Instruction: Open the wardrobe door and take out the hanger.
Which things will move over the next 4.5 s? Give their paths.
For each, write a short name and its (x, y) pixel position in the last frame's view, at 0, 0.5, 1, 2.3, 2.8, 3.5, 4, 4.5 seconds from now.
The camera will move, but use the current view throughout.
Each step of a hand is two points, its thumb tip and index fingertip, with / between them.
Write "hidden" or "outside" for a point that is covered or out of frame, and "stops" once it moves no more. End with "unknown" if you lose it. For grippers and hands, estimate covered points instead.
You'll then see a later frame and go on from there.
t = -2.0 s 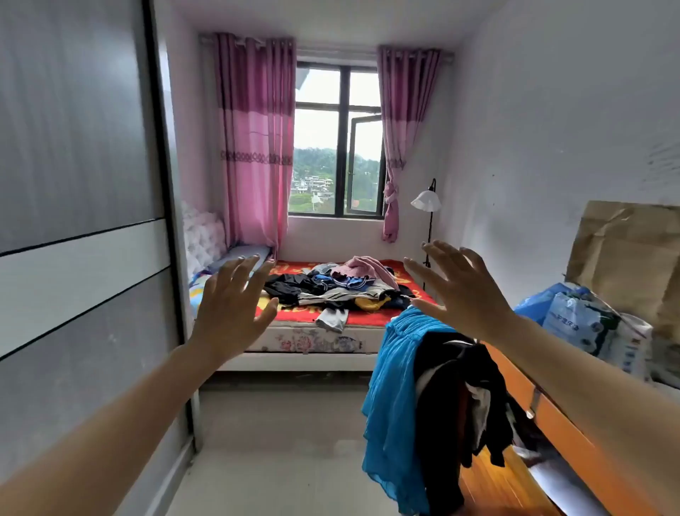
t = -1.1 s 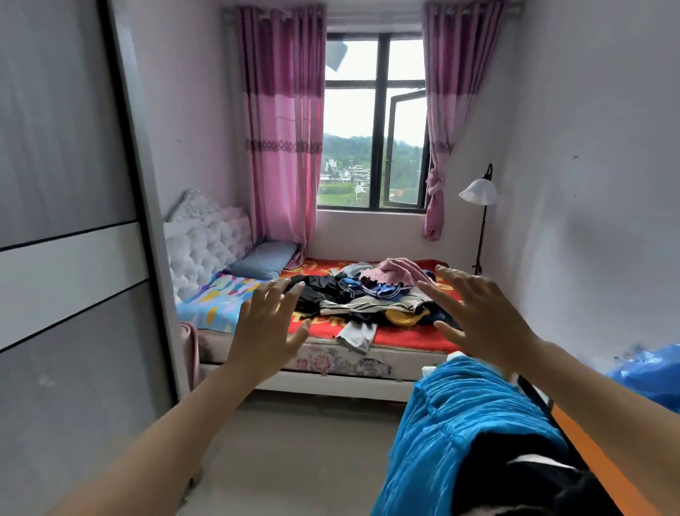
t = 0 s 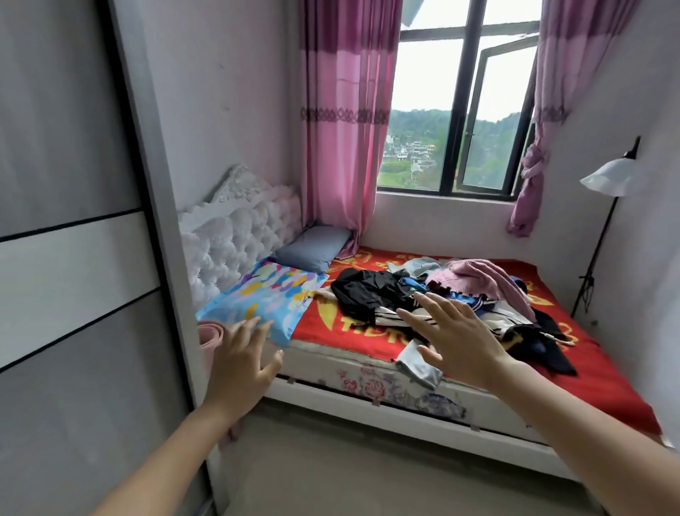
grey sliding wardrobe door: (74, 255) (74, 255) (74, 255) outside outside outside outside hidden
left hand: (283, 351)/(268, 328) (311, 283)/(288, 278) (153, 314)/(115, 322) (24, 238)/outside (10, 241)/outside outside outside unknown
right hand: (426, 364)/(408, 318) (388, 278)/(376, 249) (280, 294)/(258, 269) (79, 226)/(71, 199) (62, 234)/(58, 198) (8, 251)/outside outside outside

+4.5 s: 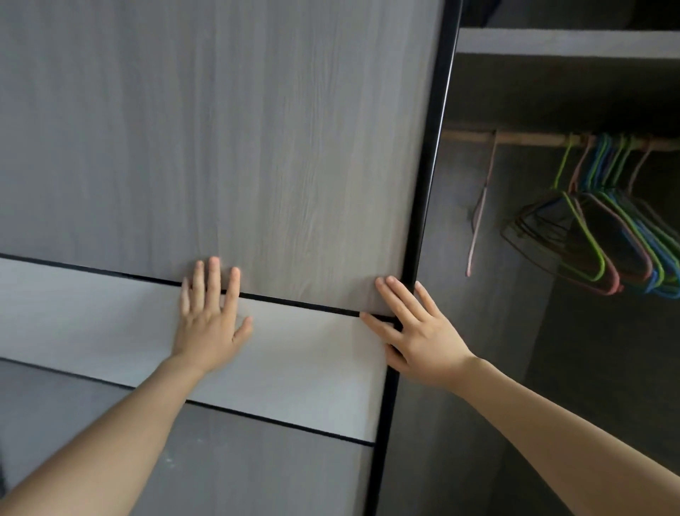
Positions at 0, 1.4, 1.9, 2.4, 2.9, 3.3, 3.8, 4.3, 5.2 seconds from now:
grey sliding wardrobe door: (212, 245) (41, 207) (165, 211) (165, 211) (165, 211) (165, 211) (165, 211) hidden hidden
pink clothes hanger: (479, 213) (479, 213) (479, 213) (479, 213) (487, 212) (491, 201) (446, 322) (605, 467) hidden
left hand: (250, 316)/(231, 280) (218, 313)/(166, 275) (325, 315)/(318, 282) (400, 322)/(395, 299) (336, 301)/(333, 283) (348, 307)/(344, 288) (370, 389)/(354, 313) (449, 432)/(449, 437) unknown
right hand: (395, 340)/(371, 310) (373, 325)/(345, 289) (467, 362)/(439, 316) (470, 274)/(502, 258) (484, 254)/(483, 249) (516, 243)/(504, 242) (585, 375)/(554, 366) outside unknown

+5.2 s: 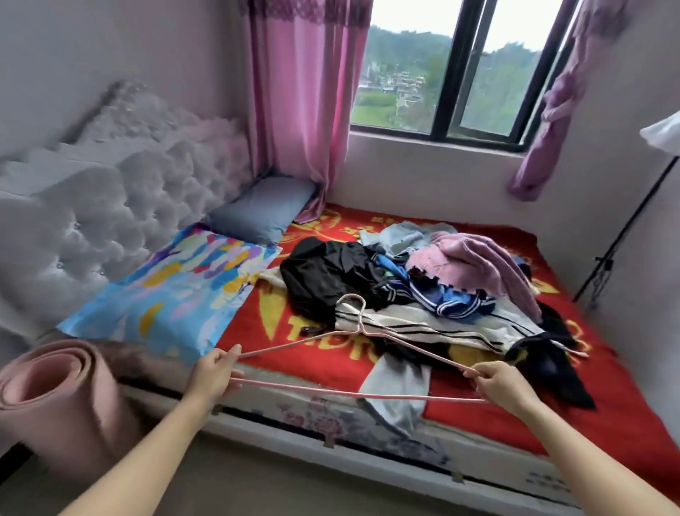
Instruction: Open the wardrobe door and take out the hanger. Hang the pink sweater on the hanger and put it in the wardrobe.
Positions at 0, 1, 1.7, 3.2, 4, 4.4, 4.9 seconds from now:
pink clothes hanger: (356, 356) (407, 302) (425, 325) stops
pink knit sweater: (467, 266) (467, 266) (467, 266) (470, 260) (429, 278) (424, 290) (426, 287)
left hand: (237, 347)/(233, 363) (334, 286)/(336, 293) (397, 281)/(388, 278) (395, 269)/(390, 270) (409, 290)/(401, 292) (392, 293)/(389, 297) (381, 265)/(378, 267)
right hand: (476, 379)/(462, 381) (479, 316)/(486, 318) (478, 294)/(481, 287) (487, 268)/(487, 271) (400, 312)/(401, 314) (427, 320)/(432, 318) (441, 273)/(443, 273)

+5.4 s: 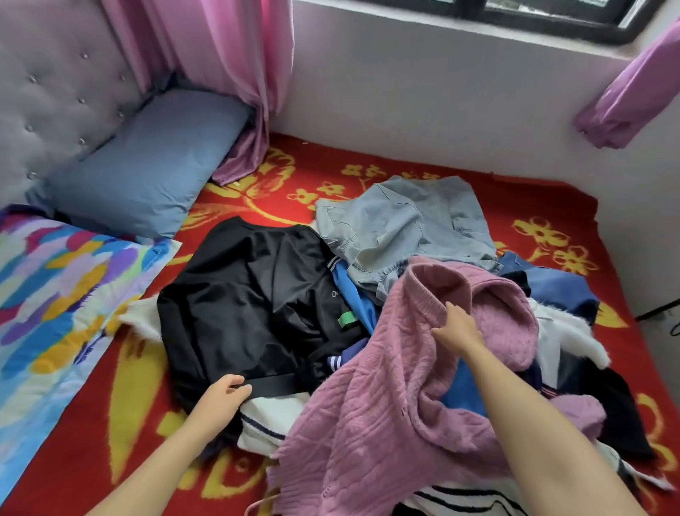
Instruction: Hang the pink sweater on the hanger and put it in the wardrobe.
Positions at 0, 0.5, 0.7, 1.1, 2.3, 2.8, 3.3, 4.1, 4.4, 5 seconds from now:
pink clothes hanger: (260, 502) (260, 502) (260, 502) (260, 502) (260, 502) (260, 502) (260, 502) (363, 503) (351, 515) (344, 436)
pink knit sweater: (398, 388) (403, 389) (413, 419) outside outside outside (18, 496) (142, 456) (150, 449) (63, 490)
left hand: (248, 386)/(245, 383) (251, 386)/(254, 389) (301, 379)/(303, 377) (344, 397)/(341, 373) outside outside (63, 480)/(64, 474) outside/(159, 501) (149, 513)/(157, 490) (31, 471)/(51, 427)
right hand: (432, 330)/(445, 307) (438, 342)/(452, 352) (484, 344)/(509, 351) (519, 354)/(527, 347) unknown

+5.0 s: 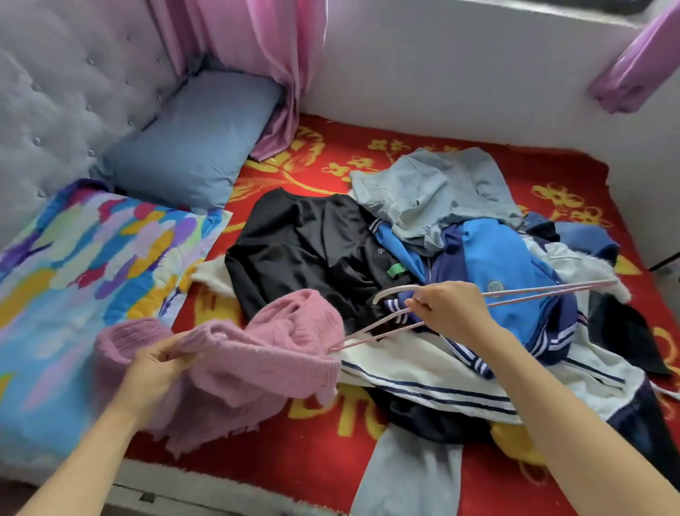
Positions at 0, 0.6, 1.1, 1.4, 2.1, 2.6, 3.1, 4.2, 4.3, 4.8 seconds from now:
pink clothes hanger: (462, 306) (7, 305) outside hidden hidden outside outside hidden hidden hidden
pink knit sweater: (234, 367) (160, 379) (131, 378) (129, 367) (69, 323) (52, 299) outside (57, 266) (39, 269) (84, 280)
left hand: (199, 360)/(205, 330) (153, 306)/(160, 275) (151, 293)/(157, 273) (149, 276)/(160, 250) (83, 198)/(79, 148) outside outside outside outside (49, 133)/(64, 96)
right hand: (406, 292)/(418, 301) (353, 209)/(360, 242) (329, 220)/(334, 263) (291, 214)/(268, 253) (97, 204)/(121, 172) (193, 320)/(195, 295) (103, 237)/(185, 268) (296, 59)/(320, 123) (294, 49)/(307, 101) (113, 129)/(184, 153)

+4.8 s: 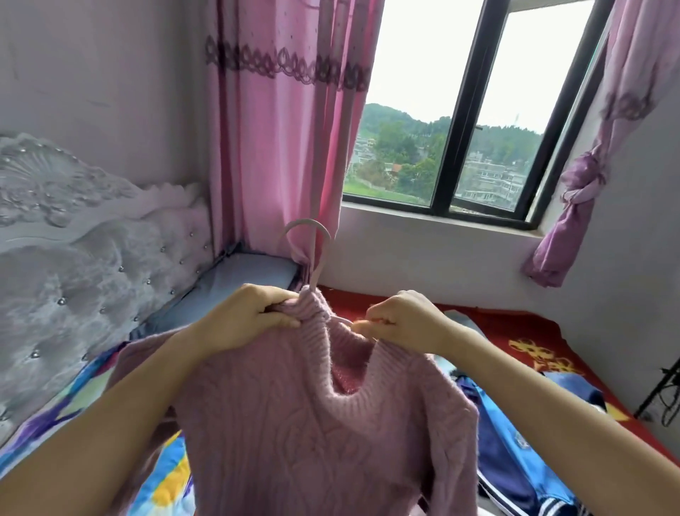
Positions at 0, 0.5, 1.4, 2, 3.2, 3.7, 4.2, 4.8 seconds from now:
pink clothes hanger: (319, 303) (327, 284) (333, 281) (290, 264) (287, 303) (254, 291) (306, 298) (277, 335)
pink knit sweater: (308, 420) (311, 391) (281, 396) (261, 399) (223, 428) (206, 446) (228, 457) outside
left hand: (296, 322)/(307, 302) (283, 289)/(294, 274) (218, 284)/(225, 275) (170, 286)/(176, 267) (202, 331)/(197, 301) (94, 349)/(99, 340) (12, 382)/(13, 370) (102, 452)/(105, 413)
right hand: (347, 321)/(386, 334) (363, 295)/(393, 300) (447, 369)/(448, 306) (435, 319)/(421, 313) (275, 284)/(280, 305) (238, 261)/(245, 292) (292, 271)/(311, 302) (254, 294)/(284, 337)

